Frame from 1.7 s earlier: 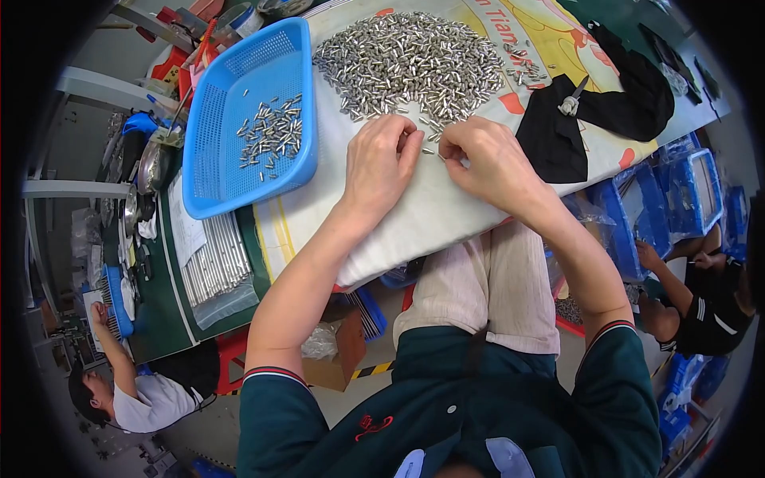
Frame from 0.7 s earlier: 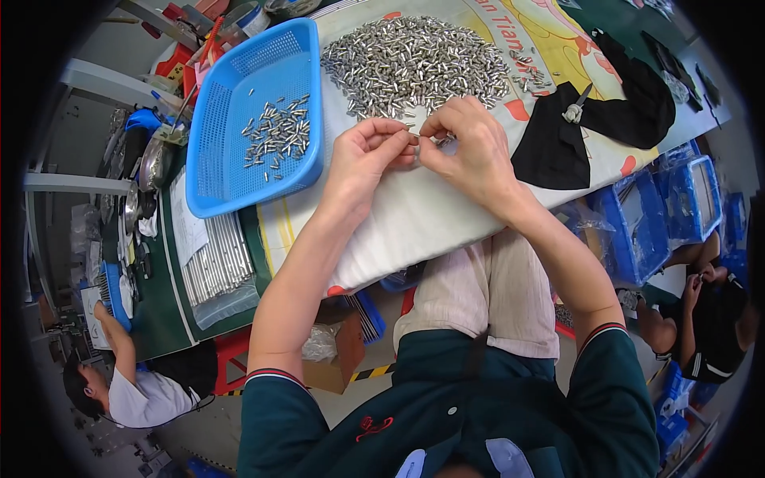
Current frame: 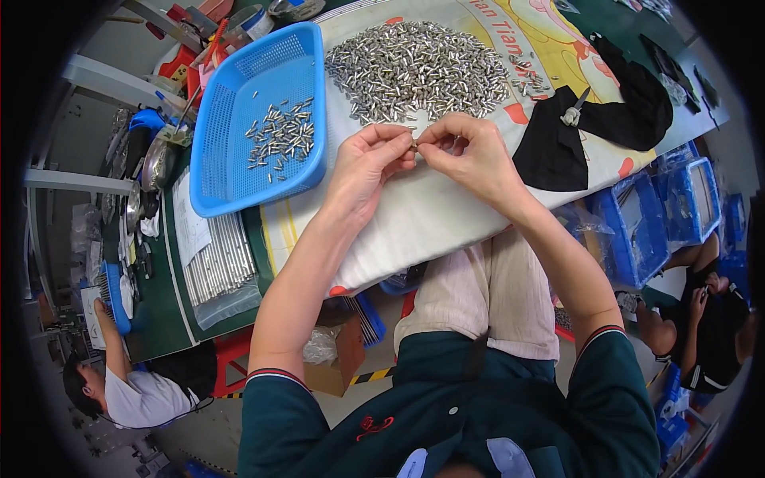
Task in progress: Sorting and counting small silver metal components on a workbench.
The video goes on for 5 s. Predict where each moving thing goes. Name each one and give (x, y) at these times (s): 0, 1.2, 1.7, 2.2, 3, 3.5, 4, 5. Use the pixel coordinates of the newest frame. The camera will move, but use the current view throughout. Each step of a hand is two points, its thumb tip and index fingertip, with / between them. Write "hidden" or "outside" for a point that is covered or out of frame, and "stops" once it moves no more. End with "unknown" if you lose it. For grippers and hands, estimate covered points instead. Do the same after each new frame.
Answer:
small silver metal pin: (415, 146) (537, 86) hidden hidden hidden hidden hidden hidden
right hand: (424, 151)/(424, 143) (543, 91)/(543, 89) (455, 163)/(454, 160) (447, 161)/(446, 156) (481, 155)/(483, 152) (455, 145)/(454, 143) (448, 151)/(451, 148) (439, 141)/(442, 136)

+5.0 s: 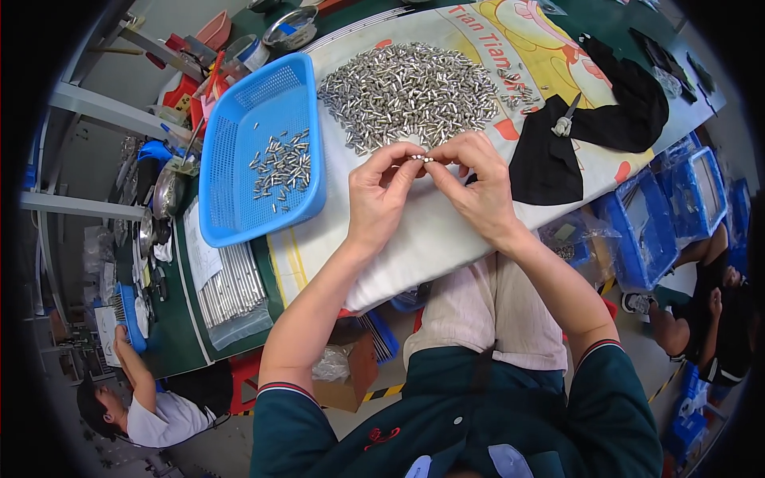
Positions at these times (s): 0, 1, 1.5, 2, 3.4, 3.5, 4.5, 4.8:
bunch of small silver metal pins: (421, 158) (420, 161) (423, 166) (424, 170) (421, 173) (421, 173) (414, 174) (409, 177)
left hand: (414, 163)/(418, 151) (414, 167)/(421, 155) (414, 172)/(424, 166) (415, 171)/(426, 168) unknown
right hand: (430, 166)/(432, 161) (430, 169)/(432, 163) (429, 177)/(434, 171) (431, 178)/(435, 172) (439, 170)/(435, 170) (439, 170)/(435, 171) (430, 179)/(428, 170) (422, 181)/(419, 172)

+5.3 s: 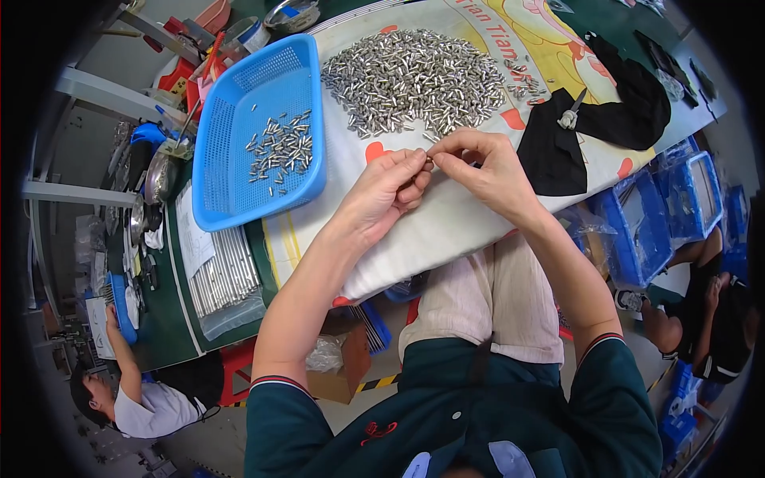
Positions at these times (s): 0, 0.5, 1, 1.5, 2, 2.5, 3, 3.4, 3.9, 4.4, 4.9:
small silver metal pin: (429, 157) (431, 158) (433, 156) (522, 94) hidden hidden hidden hidden hidden hidden hidden
few small silver metal pins: hidden hidden hidden hidden hidden (428, 152) (416, 175) (423, 174) (392, 176) (403, 175) (405, 166)
left hand: (420, 152)/(427, 167) (421, 154)/(429, 171) (423, 153)/(430, 171) (400, 146)/(416, 158) (300, 111)/(299, 87) (424, 158)/(423, 143) (416, 175)/(414, 168) (412, 177)/(413, 170) (375, 175)/(379, 169) (394, 180)/(391, 178) (408, 176)/(408, 171)
right hand: (436, 159)/(431, 156) (437, 162)/(433, 159) (439, 160)/(436, 159) (522, 106)/(524, 100) (480, 170)/(482, 170) (452, 151)/(454, 148) (445, 151)/(447, 149) (447, 152)/(446, 149) (459, 160)/(456, 156) (463, 164)/(463, 159) (461, 163)/(462, 159)

